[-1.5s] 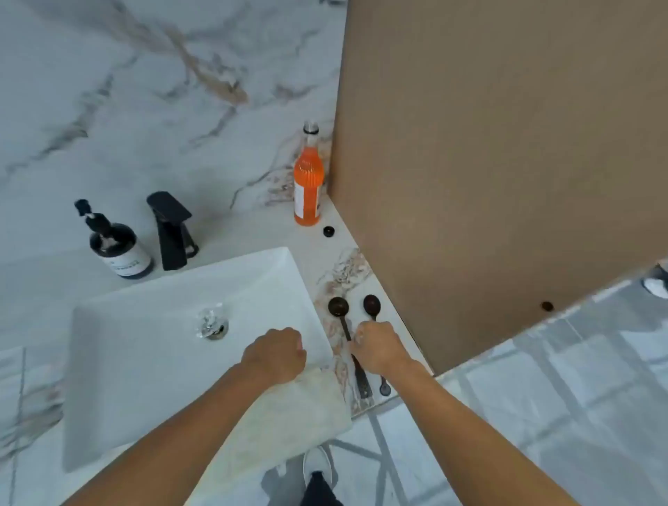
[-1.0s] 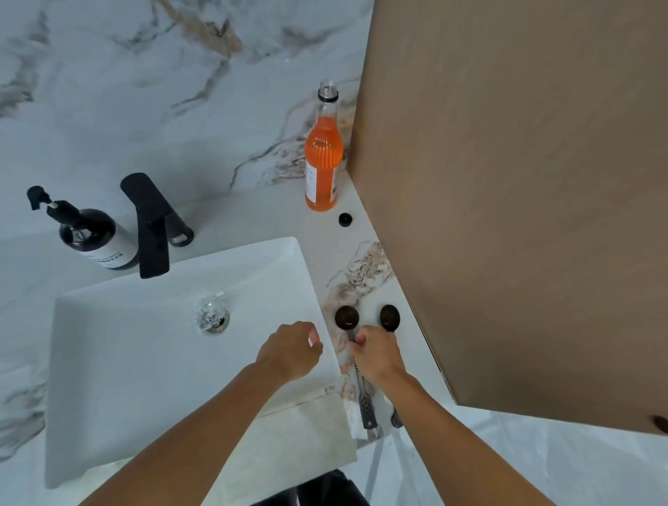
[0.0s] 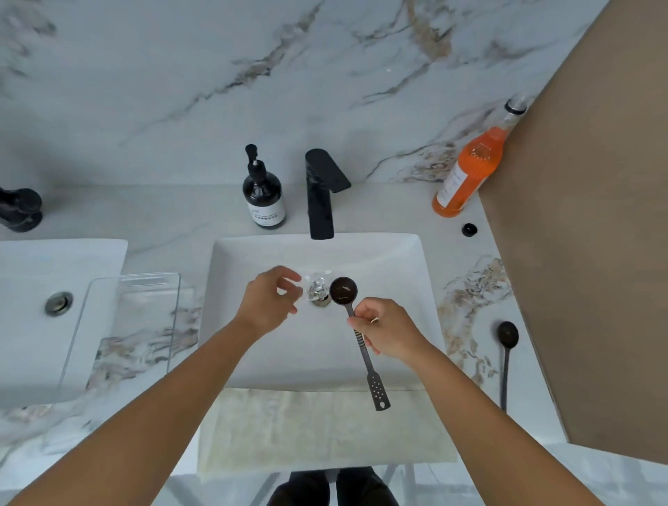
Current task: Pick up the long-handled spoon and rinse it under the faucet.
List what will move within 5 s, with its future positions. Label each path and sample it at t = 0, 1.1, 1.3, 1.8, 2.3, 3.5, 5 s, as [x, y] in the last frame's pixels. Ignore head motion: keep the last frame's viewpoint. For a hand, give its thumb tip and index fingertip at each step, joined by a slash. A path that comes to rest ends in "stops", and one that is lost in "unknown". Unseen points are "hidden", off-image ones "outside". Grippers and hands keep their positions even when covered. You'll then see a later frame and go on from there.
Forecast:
dark round scoop spoon with perforated flat handle end: [361, 343] [364, 298] [364, 295] [361, 288] [363, 289] [347, 297] [309, 289]
left hand: [296, 289]/[298, 283] [343, 182]/[336, 182] [339, 171]/[336, 172] [334, 169]/[332, 173] [283, 229]/[292, 239] [325, 254]/[333, 249] [310, 268]/[316, 281]
right hand: [351, 319]/[357, 324] [343, 278]/[344, 291] [343, 275]/[344, 289] [339, 270]/[341, 283] [341, 268]/[341, 281] [333, 271]/[330, 282] [319, 256]/[320, 265]

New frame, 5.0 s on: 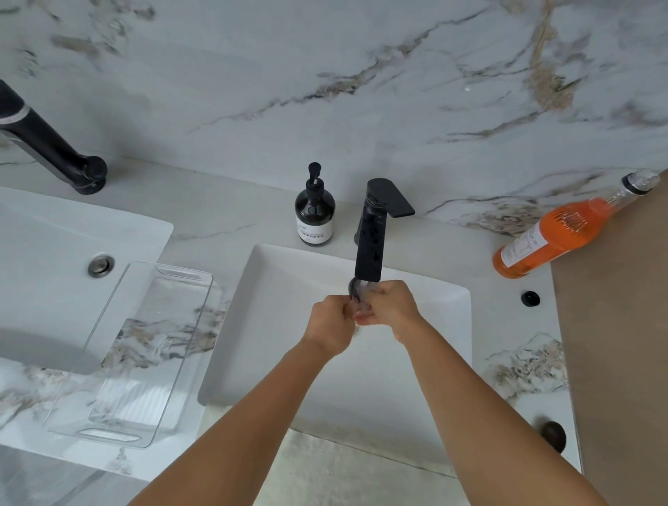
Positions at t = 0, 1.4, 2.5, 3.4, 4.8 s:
dark round scoop spoon with perforated flat handle end: [338, 326] [329, 370] [322, 417] [292, 383] [187, 349]
left hand: [345, 304]/[349, 322] [343, 322]/[358, 334] [350, 359]/[359, 390] [327, 342]/[320, 345] [251, 309]/[260, 308]
right hand: [358, 292]/[356, 302] [415, 271]/[394, 223] [362, 346]/[355, 355] [395, 331]/[386, 324] [252, 292]/[251, 264]

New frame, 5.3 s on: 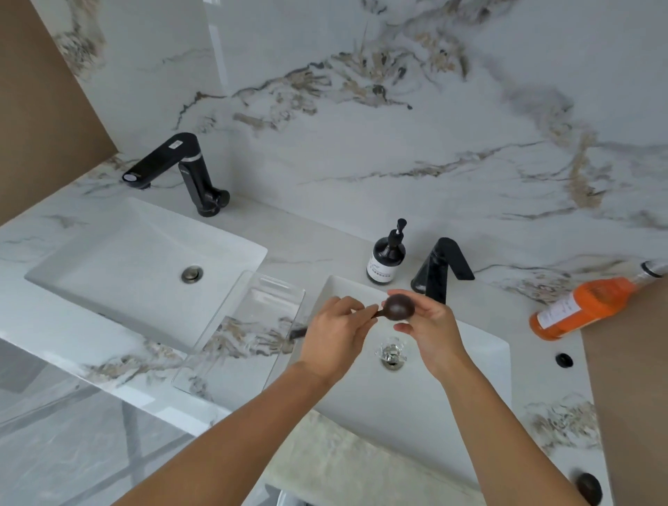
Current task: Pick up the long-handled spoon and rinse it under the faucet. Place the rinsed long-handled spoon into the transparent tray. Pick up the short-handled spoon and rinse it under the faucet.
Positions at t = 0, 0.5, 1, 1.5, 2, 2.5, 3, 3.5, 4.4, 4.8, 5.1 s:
dark round scoop spoon with perforated flat handle end: [353, 318] [258, 337] [240, 341] [236, 343] [230, 333] [232, 341] stops
dark oval spoon with thin handle and small round end: [589, 489] [589, 489] [589, 489] [589, 489] [589, 489] [589, 489] [589, 489] outside [419, 435] [404, 383] [400, 360]
left hand: [369, 315]/[374, 304] [276, 314]/[277, 311] [236, 317]/[242, 323] [226, 329]/[235, 324] [258, 325]/[260, 317] [454, 421]/[451, 421] outside outside [417, 419]/[418, 404] [403, 378]/[414, 360] [402, 353]/[410, 338]
right hand: [394, 310]/[388, 295] [293, 306]/[294, 308] [267, 308]/[264, 306] [260, 317]/[251, 315] [284, 316]/[279, 317] [530, 449]/[518, 442] outside outside [417, 403]/[414, 407] [406, 368]/[403, 367] [402, 347]/[399, 344]

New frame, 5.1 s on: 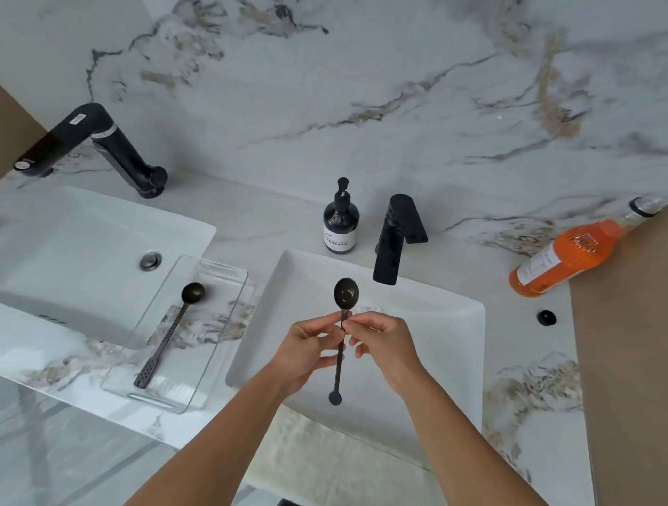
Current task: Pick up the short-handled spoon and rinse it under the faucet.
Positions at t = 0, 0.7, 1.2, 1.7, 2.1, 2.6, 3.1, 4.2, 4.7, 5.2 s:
dark oval spoon with thin handle and small round end: [341, 341] [360, 336] [373, 352] [381, 348] [379, 343] [369, 332] [370, 338] [352, 321] [358, 315] [365, 321]
left hand: [345, 333]/[355, 316] [366, 331]/[372, 317] [375, 344]/[381, 329] [383, 338]/[388, 328] [375, 332]/[381, 318] [367, 325]/[381, 326] [367, 331]/[380, 336] [359, 313]/[370, 320] [378, 284]/[377, 308] [375, 290]/[377, 295]
right hand: [345, 326]/[343, 323] [417, 220]/[412, 227] [411, 217]/[416, 220] [420, 212]/[417, 218] [367, 306]/[360, 309] [369, 294]/[363, 296] [373, 296]/[367, 301] [373, 295]/[364, 299] [376, 296]/[369, 297] [373, 280]/[366, 275]

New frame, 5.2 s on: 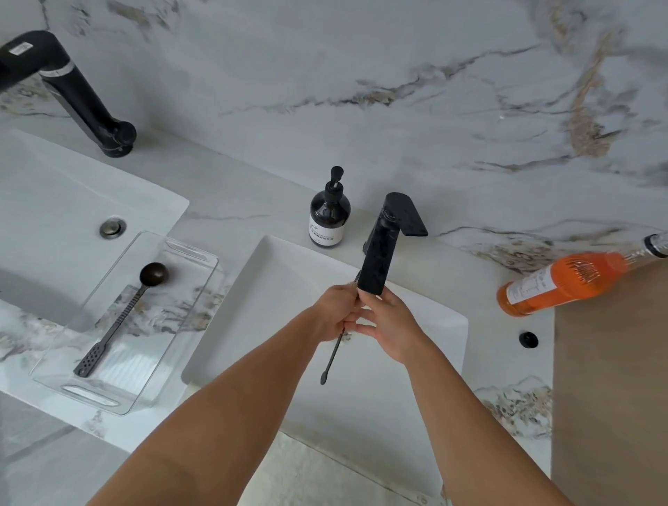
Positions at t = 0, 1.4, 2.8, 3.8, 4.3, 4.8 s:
dark oval spoon with thin handle and small round end: [342, 331] [334, 333] [335, 430] [332, 406] [332, 375] [372, 449]
left hand: [358, 295]/[360, 303] [354, 296]/[358, 319] [360, 392]/[367, 415] [364, 407]/[363, 435] [373, 374]/[359, 378] [393, 405]/[404, 426]
right hand: [357, 286]/[350, 278] [444, 257]/[447, 228] [388, 372]/[382, 387] [388, 416]/[369, 406] [386, 381]/[377, 367] [410, 365]/[403, 371]

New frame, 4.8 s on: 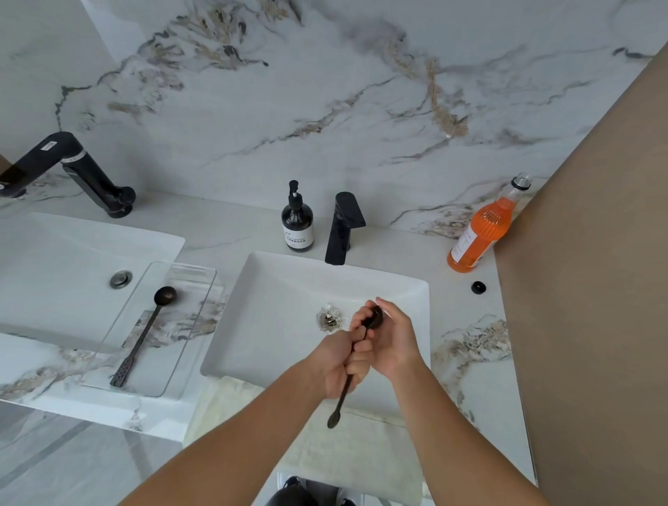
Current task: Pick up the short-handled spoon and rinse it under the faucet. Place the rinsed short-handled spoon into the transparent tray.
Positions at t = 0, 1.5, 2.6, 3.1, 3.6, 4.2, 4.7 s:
dark oval spoon with thin handle and small round end: [354, 366] [307, 351] [261, 359] [181, 340] [163, 334] stops
left hand: [365, 334]/[371, 339] [315, 314]/[328, 326] [279, 343]/[283, 344] [183, 308]/[191, 316] [163, 323]/[164, 314] [164, 330]/[171, 319] [168, 333]/[179, 322]
right hand: [369, 299]/[366, 307] [361, 316]/[356, 315] [282, 333]/[274, 328] [185, 317]/[177, 325] [164, 328]/[162, 331] [174, 328]/[164, 322] [171, 332]/[158, 330]

